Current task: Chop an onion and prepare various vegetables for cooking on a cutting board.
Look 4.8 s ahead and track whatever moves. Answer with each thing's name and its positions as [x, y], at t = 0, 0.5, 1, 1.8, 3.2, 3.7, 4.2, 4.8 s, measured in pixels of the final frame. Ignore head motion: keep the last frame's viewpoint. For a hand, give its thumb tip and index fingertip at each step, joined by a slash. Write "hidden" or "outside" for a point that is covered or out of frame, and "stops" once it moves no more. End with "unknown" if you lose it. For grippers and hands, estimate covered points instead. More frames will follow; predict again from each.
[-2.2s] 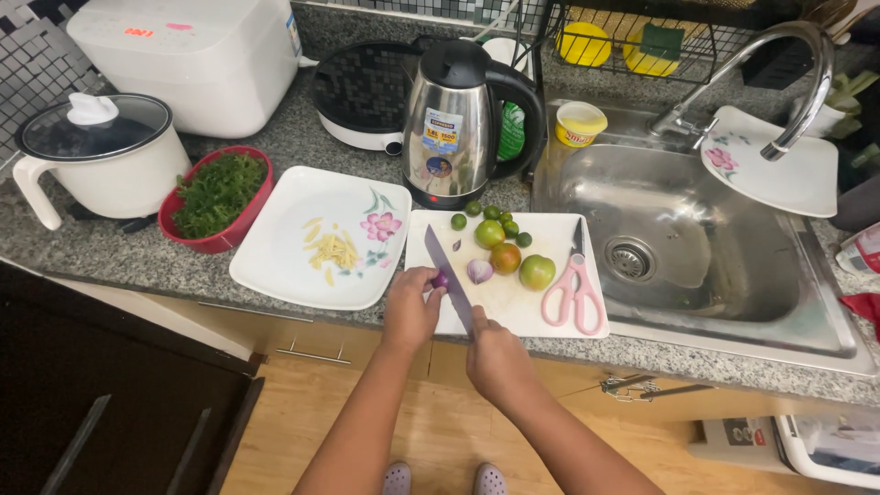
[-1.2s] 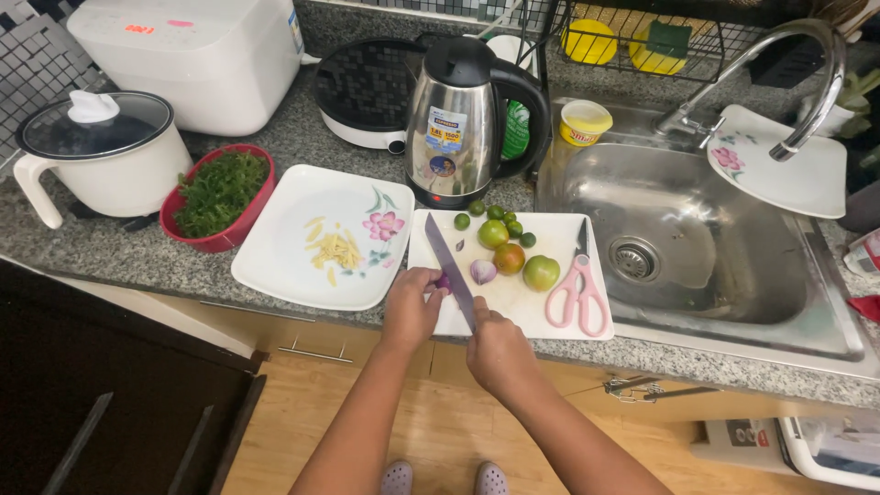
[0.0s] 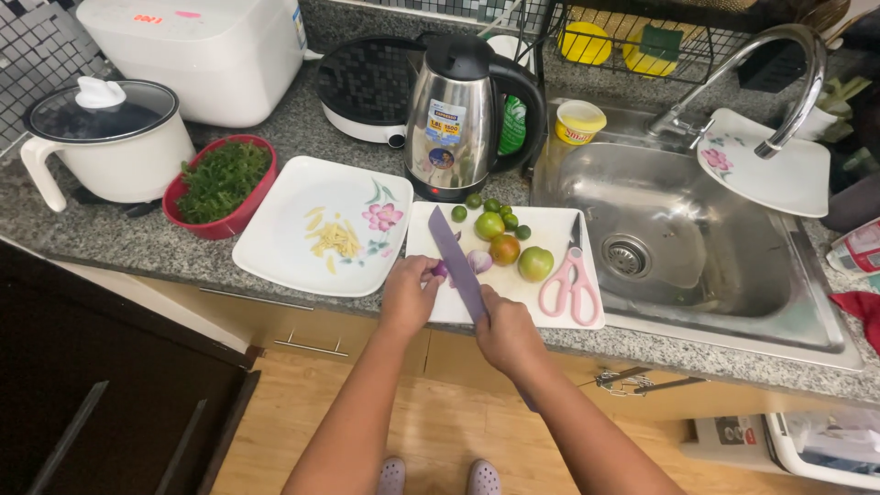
purple kitchen knife: [463, 275] [459, 279] [460, 280] [455, 278] [451, 280] [446, 271] [453, 277] [448, 279]
right hand: [483, 316]/[481, 290] [483, 319]/[478, 299] [484, 329]/[481, 300] [475, 329]/[476, 294] [476, 333]/[474, 299] [468, 317]/[468, 287] [475, 326]/[475, 293] [470, 327]/[471, 297]

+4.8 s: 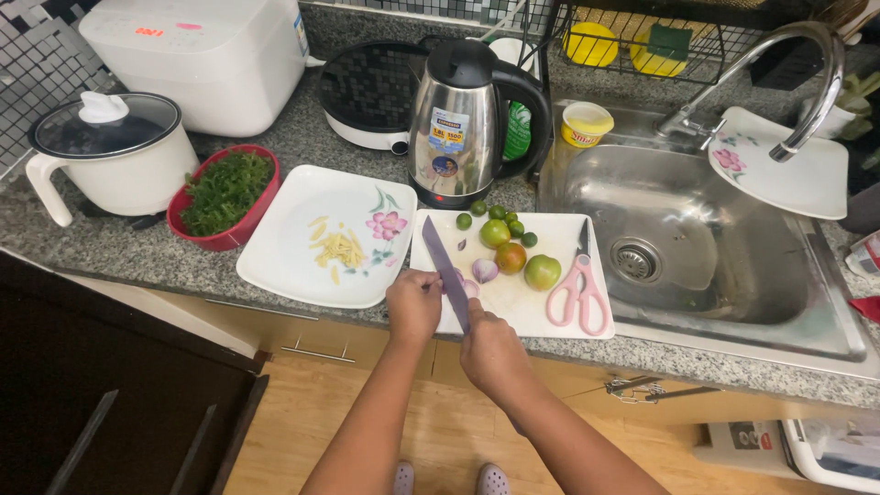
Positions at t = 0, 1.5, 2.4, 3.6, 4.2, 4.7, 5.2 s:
purple kitchen knife: [451, 283] [448, 285] [485, 280] [471, 291] [493, 274] [490, 283] [484, 278]
left hand: [437, 282]/[437, 277] [431, 289]/[441, 281] [452, 298]/[433, 268] [439, 293]/[439, 273] [464, 301]/[440, 262] [460, 297]/[461, 264] [452, 291]/[442, 262]
right hand: [474, 333]/[475, 301] [473, 338]/[465, 305] [513, 323]/[506, 296] [500, 316]/[487, 296] [524, 313]/[516, 288] [520, 321]/[511, 298] [511, 325]/[506, 294]

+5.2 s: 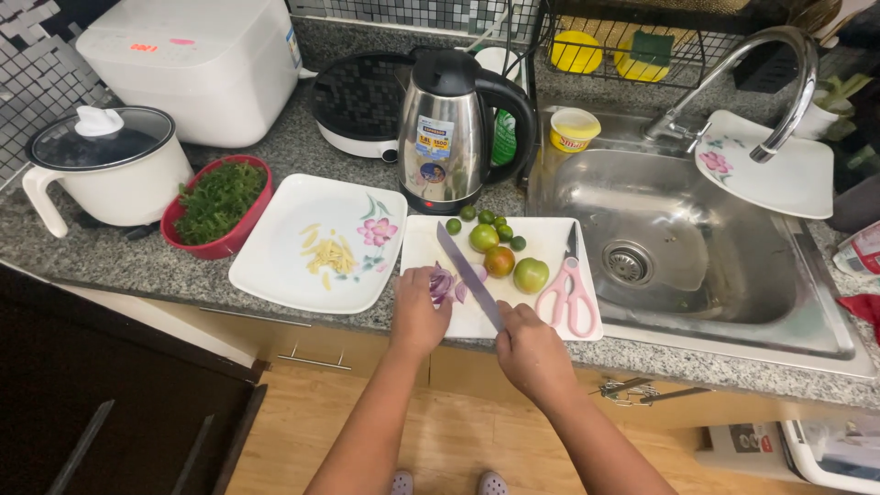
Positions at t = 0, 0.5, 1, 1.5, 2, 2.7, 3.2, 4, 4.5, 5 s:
left hand: [446, 300]/[435, 270] [438, 281]/[438, 269] [430, 280]/[424, 276] [433, 286]/[434, 281] [437, 288]/[440, 271] [469, 305]/[456, 294] [459, 306]/[450, 290] [454, 309]/[451, 304] [429, 282]/[430, 278] [436, 295]/[432, 275]

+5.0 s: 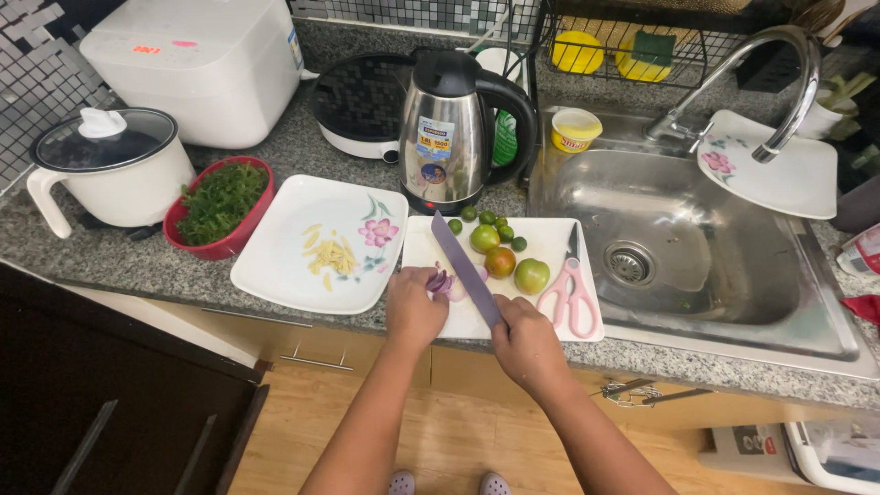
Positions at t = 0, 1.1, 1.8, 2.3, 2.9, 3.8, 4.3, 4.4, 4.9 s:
purple kitchen knife: [473, 282] [475, 293] [462, 306] [450, 291] [393, 226] [430, 243] [474, 299] [472, 301] [470, 312]
small red onion: [440, 283] [441, 282] [434, 275] [422, 259] [372, 206] stops
left hand: [438, 293]/[434, 273] [448, 284]/[435, 267] [442, 286]/[430, 267] [429, 268]/[415, 249] [380, 201]/[375, 204] [395, 234]/[397, 225] [442, 288]/[440, 277] [441, 287]/[439, 278] [451, 281]/[446, 273]
right hand: [500, 323]/[494, 298] [503, 331]/[497, 311] [486, 337]/[481, 316] [473, 322]/[468, 300] [411, 247]/[408, 229] [455, 281]/[452, 258] [499, 334]/[492, 313] [499, 337]/[494, 316] [493, 345]/[486, 324]

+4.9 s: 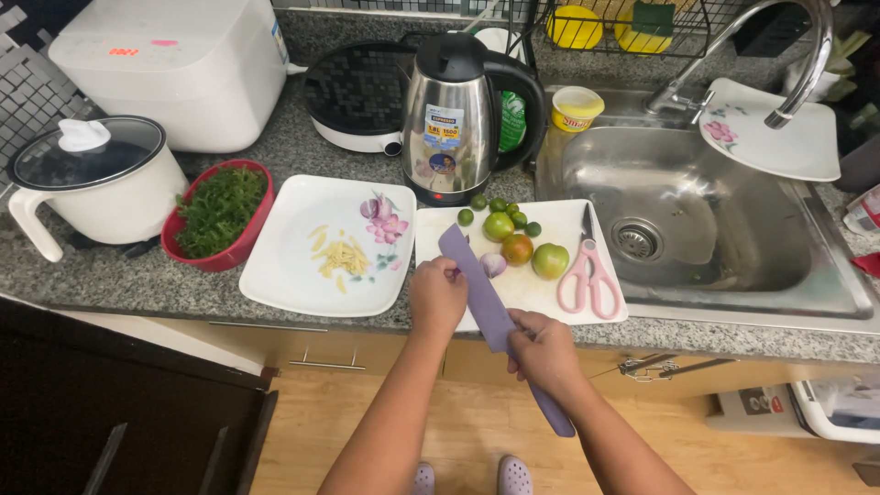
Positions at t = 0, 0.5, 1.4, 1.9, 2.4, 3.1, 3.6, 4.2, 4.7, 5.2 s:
purple kitchen knife: [485, 304] [422, 244] [502, 249] [517, 259] [498, 277] [486, 272] [483, 266] [479, 268] [476, 265] [486, 270]
small red onion: [492, 264] [492, 264] [486, 260] [476, 268] [464, 275] [461, 274] stops
left hand: [462, 274]/[455, 266] [392, 216]/[392, 210] [489, 260]/[482, 243] [473, 265]/[478, 251] [469, 287]/[470, 271] [470, 282]/[466, 268] [468, 281]/[465, 265] [468, 285]/[464, 267] [463, 278]/[459, 261] [463, 279]/[460, 265]
right hand: [512, 336]/[502, 314] [441, 270]/[434, 250] [530, 293]/[530, 270] [542, 300]/[541, 275] [524, 322]/[516, 277] [516, 311]/[501, 274] [514, 309]/[500, 273] [510, 307]/[495, 274] [507, 306]/[493, 271] [518, 315]/[504, 279]

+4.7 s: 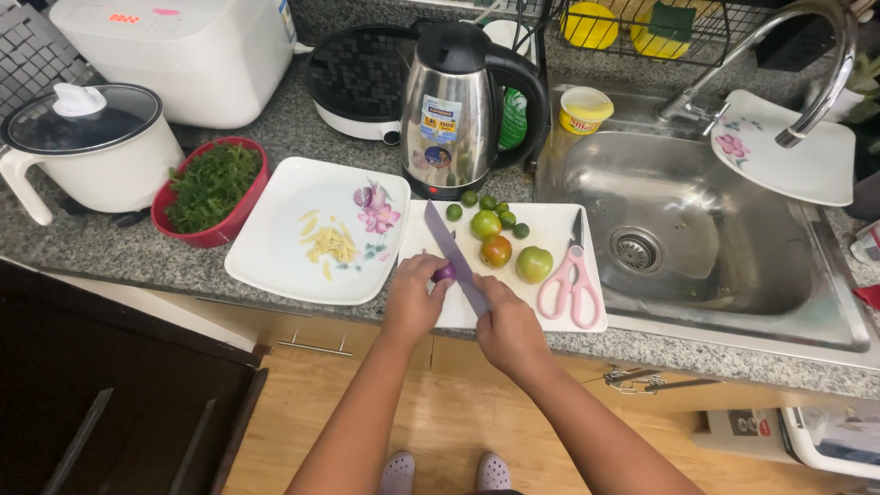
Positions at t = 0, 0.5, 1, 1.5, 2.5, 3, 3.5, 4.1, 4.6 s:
purple kitchen knife: [461, 269] [470, 276] [471, 289] [469, 281] [463, 278] [462, 281] [449, 270] [460, 274] [457, 274]
right hand: [489, 315]/[478, 277] [499, 325]/[488, 287] [499, 331]/[489, 297] [499, 331]/[488, 292] [490, 326]/[481, 290] [492, 334]/[481, 294] [474, 321]/[465, 281] [487, 323]/[477, 286] [483, 321]/[474, 285]

